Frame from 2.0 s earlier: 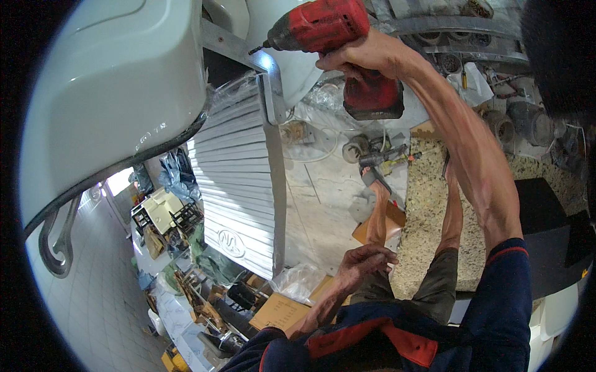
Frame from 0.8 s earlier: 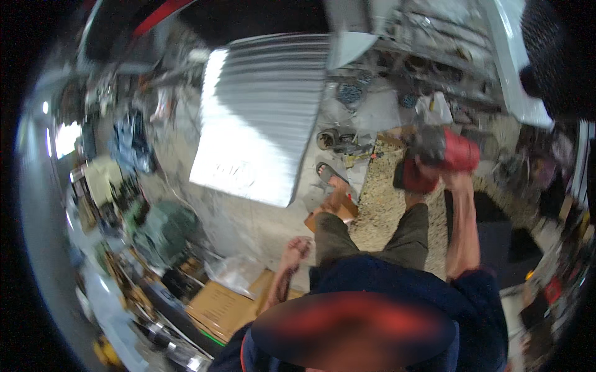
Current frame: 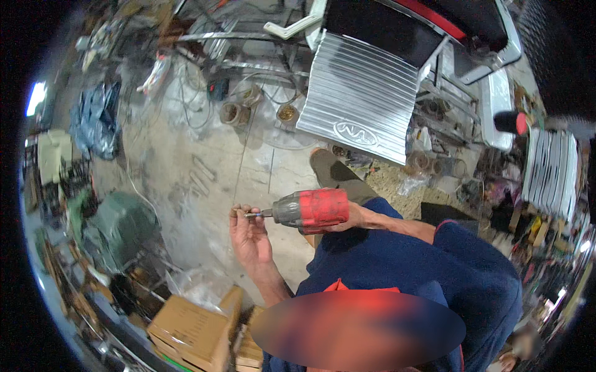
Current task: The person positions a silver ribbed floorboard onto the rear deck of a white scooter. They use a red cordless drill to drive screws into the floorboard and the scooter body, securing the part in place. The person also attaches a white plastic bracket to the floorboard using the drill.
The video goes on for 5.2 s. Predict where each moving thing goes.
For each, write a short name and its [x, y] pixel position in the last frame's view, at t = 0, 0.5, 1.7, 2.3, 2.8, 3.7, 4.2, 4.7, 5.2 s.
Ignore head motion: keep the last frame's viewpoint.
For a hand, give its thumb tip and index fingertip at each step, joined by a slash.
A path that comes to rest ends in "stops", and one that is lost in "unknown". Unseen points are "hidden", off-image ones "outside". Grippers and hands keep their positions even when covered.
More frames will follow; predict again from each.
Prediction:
red cordless drill: [312, 210] [241, 144] [233, 100] [270, 125] [287, 121] [311, 124] [283, 58] [290, 56] [293, 56]
long gold screw: hidden hidden hidden [328, 106] hidden hidden [330, 42] [335, 38] [337, 38]
left hand: [237, 211]/[236, 205] [175, 129]/[180, 124] [283, 78]/[280, 83] [324, 107]/[314, 109] [341, 107]/[334, 113] [356, 98]/[350, 102] [326, 40]/[323, 44] [331, 37]/[328, 41] [332, 36]/[329, 40]
right hand: [310, 230]/[306, 219] [238, 160]/[236, 149] [227, 108]/[250, 100] [261, 132]/[290, 123] [276, 129]/[304, 124] [303, 131]/[325, 121] [275, 64]/[294, 62] [284, 61]/[302, 59] [292, 61]/[302, 59]

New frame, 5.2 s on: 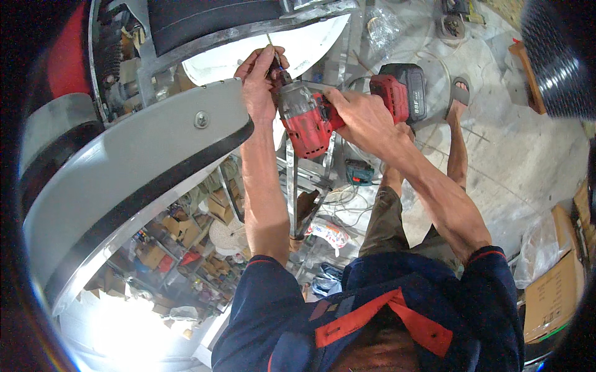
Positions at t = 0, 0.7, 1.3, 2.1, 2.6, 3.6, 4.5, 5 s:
red cordless drill: [328, 113] [318, 107] [315, 104] [315, 107] [312, 115] [352, 136] [354, 148] [315, 147]
long gold screw: [269, 40] [268, 41] [268, 41] hidden hidden hidden hidden [257, 78]
left hand: [267, 49]/[279, 52] [258, 60]/[270, 67] [286, 100]/[287, 97] [283, 100]/[283, 99] [265, 102]/[272, 95] [294, 98]/[297, 86] [286, 86]/[282, 82] [256, 79]/[257, 72]
right hand: [339, 114]/[333, 96] [332, 114]/[325, 87] [332, 118]/[321, 84] [328, 117]/[324, 89] [328, 120]/[322, 90] [360, 137]/[358, 121] [361, 150]/[356, 132] [325, 153]/[318, 123]

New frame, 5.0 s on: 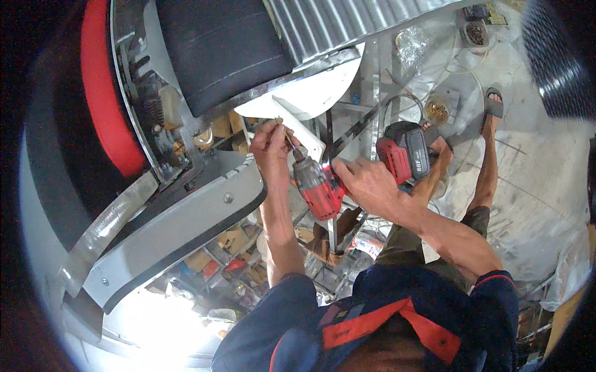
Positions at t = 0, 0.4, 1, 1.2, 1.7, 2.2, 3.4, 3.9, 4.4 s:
red cordless drill: [337, 182] [313, 176] [339, 176] [368, 181] [448, 197] [470, 201] [343, 146] [339, 139] [336, 138]
long gold screw: [280, 124] [259, 110] [291, 110] [322, 121] hidden hidden hidden hidden hidden
left hand: [279, 126]/[280, 118] [258, 119]/[262, 112] [291, 112]/[297, 105] [323, 124]/[327, 120] [432, 157]/[431, 156] [428, 159]/[427, 159] [283, 109]/[288, 96] [290, 99]/[289, 86] [290, 97]/[290, 86]
right hand: [348, 187]/[339, 161] [327, 182]/[316, 153] [352, 184]/[343, 154] [378, 190]/[370, 163] [451, 205]/[450, 184] [467, 209]/[476, 179] [358, 153]/[347, 124] [354, 142]/[340, 115] [350, 140]/[343, 121]

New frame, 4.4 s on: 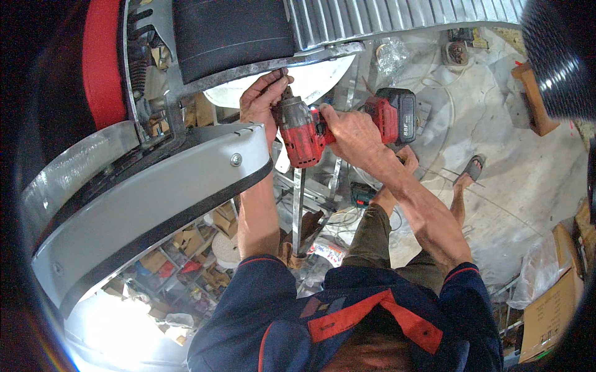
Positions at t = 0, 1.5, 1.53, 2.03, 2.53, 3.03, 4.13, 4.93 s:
red cordless drill: [321, 130] [425, 173] [429, 171] [451, 180] [442, 190] [458, 191] outside outside
long gold screw: hidden hidden hidden [394, 105] [379, 98] [406, 116] hidden hidden
left hand: [284, 82]/[285, 72] [342, 107]/[356, 107] [348, 107]/[363, 108] [396, 109]/[408, 112] [385, 99]/[403, 110] [277, 101]/[277, 97] [226, 91]/[230, 95] [187, 93]/[184, 73]
right hand: [334, 134]/[330, 114] [402, 193]/[433, 154] [408, 194]/[440, 154] [432, 199]/[444, 175] [425, 204]/[432, 183] [444, 201]/[444, 175] outside [183, 90]/[178, 72]

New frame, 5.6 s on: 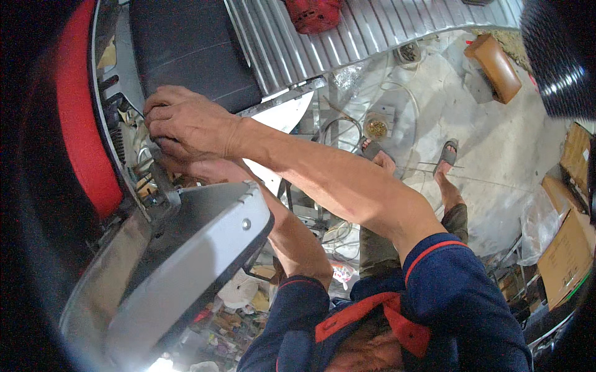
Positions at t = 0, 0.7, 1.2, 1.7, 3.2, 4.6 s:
red cordless drill: [315, 14] [311, 5] [401, 201] [415, 219] [406, 207] [371, 188]
long gold screw: hidden hidden hidden hidden [356, 132] [312, 125]
left hand: [169, 150]/[166, 132] [221, 144]/[228, 132] [336, 165]/[334, 155] [367, 164]/[363, 155] [354, 150]/[372, 147] [167, 112]/[140, 120]
right hand: [162, 147]/[153, 134] outside [428, 209]/[418, 176] [429, 214]/[425, 195] [411, 202]/[413, 182] [371, 189]/[370, 166]

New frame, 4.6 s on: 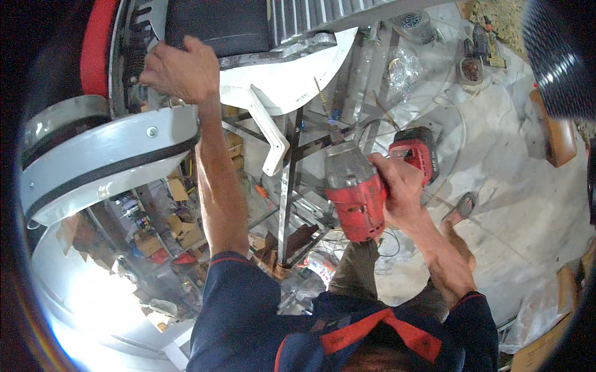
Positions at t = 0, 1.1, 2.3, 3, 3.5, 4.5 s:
red cordless drill: [368, 186] [316, 149] [290, 133] [287, 127] [287, 127] [367, 218]
long gold screw: [319, 88] [268, 72] [256, 65] hidden hidden hidden
left hand: [185, 43]/[162, 45] [168, 28]/[160, 40] [166, 27]/[160, 38] [167, 29]/[158, 40] [175, 25]/[164, 38] [300, 138]/[305, 124]
right hand: [365, 186]/[370, 156] [317, 155]/[318, 124] [280, 137]/[297, 119] [278, 128]/[296, 115] [290, 128]/[299, 116] [371, 215]/[374, 192]

